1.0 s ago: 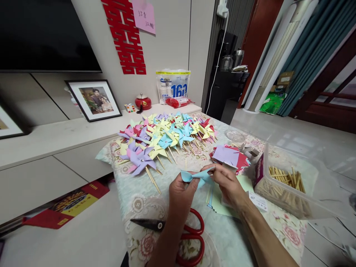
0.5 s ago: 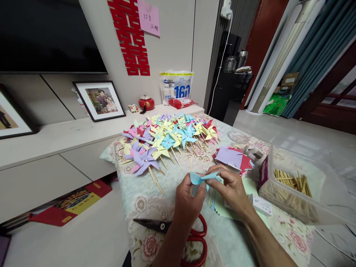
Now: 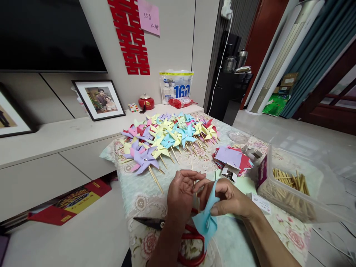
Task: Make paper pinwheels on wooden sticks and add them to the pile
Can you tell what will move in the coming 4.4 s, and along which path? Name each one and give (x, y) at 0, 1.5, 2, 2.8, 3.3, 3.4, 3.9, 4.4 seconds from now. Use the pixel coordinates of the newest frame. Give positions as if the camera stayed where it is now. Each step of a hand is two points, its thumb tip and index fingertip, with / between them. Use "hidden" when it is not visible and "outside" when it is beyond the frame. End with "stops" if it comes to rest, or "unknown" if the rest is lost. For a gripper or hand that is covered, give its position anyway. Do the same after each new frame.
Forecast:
light blue paper pinwheel: (207, 219) (196, 232) (204, 216) (213, 187) stops
wooden stick: (192, 165) (190, 182) (191, 179) (205, 177) (207, 176) stops
left hand: (179, 171)/(195, 176) (194, 174)/(194, 171) (195, 174)/(194, 168) (206, 179)/(207, 175) (207, 182)/(207, 176) (206, 183)/(207, 177) (205, 183)/(209, 178) (201, 183)/(208, 180)
right hand: (213, 218)/(206, 211) (200, 234)/(195, 229) (207, 215)/(203, 212) (212, 179)/(205, 182) (213, 178)/(207, 181) (213, 179)/(207, 182) (215, 178)/(210, 181) (216, 179)/(209, 174)

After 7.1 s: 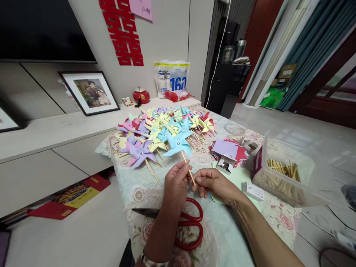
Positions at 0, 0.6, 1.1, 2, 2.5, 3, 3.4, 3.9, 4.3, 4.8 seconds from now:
light blue paper pinwheel: (178, 142) (179, 139) (186, 138) (192, 120) (191, 123) stops
wooden stick: (189, 168) (188, 167) (193, 158) (200, 133) (197, 135) stops
left hand: (190, 164)/(188, 162) (190, 164)/(188, 161) (191, 165)/(189, 164) (193, 181)/(198, 173) stops
right hand: (194, 179)/(193, 184) (191, 182)/(193, 186) (194, 173)/(198, 177) (200, 140)/(202, 138) (199, 140)/(202, 137) (203, 138)/(205, 135) (201, 160)/(202, 158) unknown

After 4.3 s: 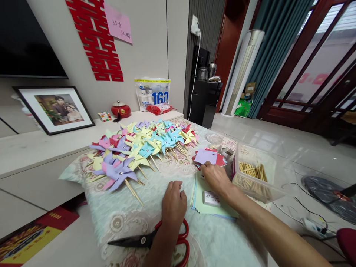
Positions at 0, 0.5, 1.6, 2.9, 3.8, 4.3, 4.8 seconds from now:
purple paper square: (206, 156) (202, 156) (202, 156) (163, 186) (163, 194) (162, 191) (165, 190)
left hand: (179, 192)/(182, 184) (179, 192)/(182, 184) (179, 192)/(183, 184) (147, 214)/(152, 206) (162, 204)/(168, 201) (164, 198)/(166, 191) (162, 195)/(159, 184)
right hand: (208, 171)/(205, 172) (212, 161)/(210, 163) (208, 151)/(208, 146) (173, 181)/(174, 177) (173, 185)/(171, 185) (170, 189)/(168, 181) (173, 189)/(170, 178)

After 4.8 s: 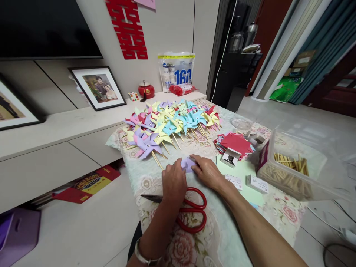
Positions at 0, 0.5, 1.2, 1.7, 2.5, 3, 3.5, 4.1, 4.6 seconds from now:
purple paper square: (187, 164) (188, 164) (185, 166) (186, 165) (186, 165) (187, 158) (184, 161) (192, 170) (193, 168)
left hand: (183, 170)/(180, 159) (182, 169)/(178, 159) (195, 182)/(192, 173) (196, 184)/(191, 172) (195, 184)/(191, 172) (191, 178)/(193, 174) (186, 162)/(186, 164) (188, 164)/(188, 171) (188, 165)/(189, 169)
right hand: (193, 166)/(190, 156) (194, 167)/(192, 158) (195, 168)/(194, 162) (196, 167)/(196, 162) (194, 167)/(195, 160) (194, 160)/(194, 154) (189, 165)/(189, 160) (191, 165)/(193, 162) (192, 163)/(195, 161)

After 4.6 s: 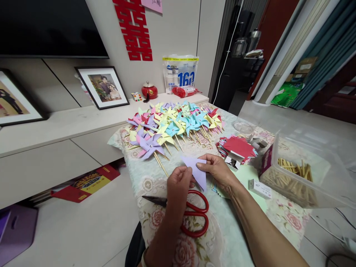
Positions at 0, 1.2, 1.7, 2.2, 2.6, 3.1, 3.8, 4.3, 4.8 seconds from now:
purple paper square: (196, 170) (197, 174) (195, 171) (193, 167) (195, 172) (188, 172) (188, 171) (189, 171) (191, 170)
left hand: (192, 167)/(191, 171) (190, 171)/(193, 170) (191, 170)/(187, 166) (188, 170)/(192, 167) (184, 179)/(193, 174) (187, 183)/(193, 178) (186, 188)/(191, 178) (186, 192)/(190, 179) (184, 189)/(184, 178)
right hand: (195, 165)/(198, 163) (197, 168)/(198, 165) (200, 158)/(196, 152) (197, 165)/(195, 166) (205, 172)/(193, 172) (198, 170)/(194, 169) (193, 174)/(194, 170) (194, 174)/(195, 172) (195, 175)/(196, 175)

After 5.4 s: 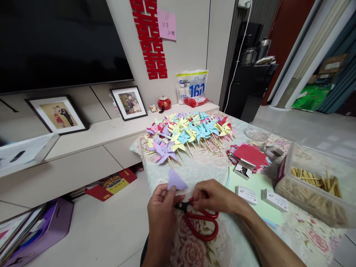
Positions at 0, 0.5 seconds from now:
purple paper square: (176, 180) (166, 202)
left hand: (178, 185)/(174, 188) (163, 205)/(162, 204)
right hand: (195, 208)/(197, 204) (204, 218)/(200, 214)

